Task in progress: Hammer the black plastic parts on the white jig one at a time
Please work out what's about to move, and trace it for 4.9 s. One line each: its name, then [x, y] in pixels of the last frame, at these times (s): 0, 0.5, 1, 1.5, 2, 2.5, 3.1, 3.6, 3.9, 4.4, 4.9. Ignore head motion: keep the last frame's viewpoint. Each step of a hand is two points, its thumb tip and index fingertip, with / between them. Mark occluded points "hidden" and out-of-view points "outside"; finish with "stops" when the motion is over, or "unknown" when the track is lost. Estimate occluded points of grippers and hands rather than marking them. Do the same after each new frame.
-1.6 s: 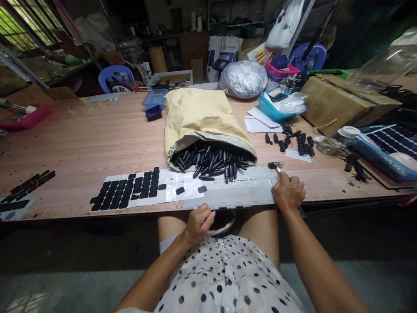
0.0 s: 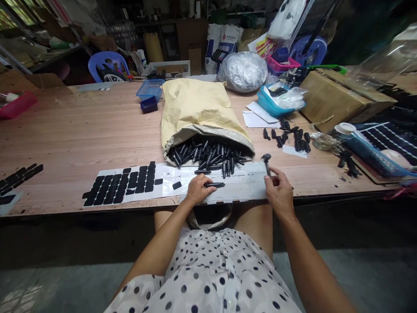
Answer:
small hammer: [268, 166] [222, 187] [227, 186] [274, 166] [274, 165] [274, 165] [275, 165] [274, 165] [274, 165] [274, 165] [234, 182]
black plastic part: [203, 172] [203, 172] [203, 172] [203, 172] [203, 172] [203, 172] [203, 172] [202, 173] [201, 173] [214, 184] [215, 184]
left hand: [213, 188]/[213, 185] [215, 187]/[216, 184] [214, 186]/[215, 184] [213, 185]/[213, 184] [215, 211]/[218, 205] [212, 209]/[219, 204] [205, 194]/[198, 209] [200, 174]/[199, 171] [198, 175]/[198, 174] [213, 188]/[212, 183] [214, 187]/[214, 184]
right hand: [267, 177]/[264, 170] [227, 198]/[218, 187] [234, 195]/[226, 185] [278, 176]/[275, 168] [275, 176]/[275, 169] [275, 176]/[275, 169] [275, 176]/[276, 169] [275, 176]/[275, 169] [274, 176]/[275, 169] [274, 174]/[276, 167] [237, 193]/[233, 182]

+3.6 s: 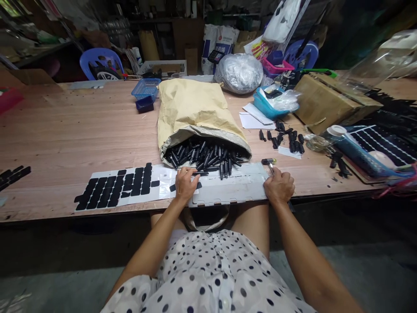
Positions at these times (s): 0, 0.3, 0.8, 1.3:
small hammer: [270, 166] [270, 166] [270, 166] [232, 184]
black plastic part: [199, 174] [198, 174] [211, 185] [212, 185]
left hand: [197, 175]/[197, 172] [196, 176]/[196, 175] [210, 189]/[210, 184] [211, 188]/[212, 185]
right hand: [271, 177]/[271, 170] [270, 176]/[271, 169] [270, 174]/[272, 167] [234, 194]/[230, 183]

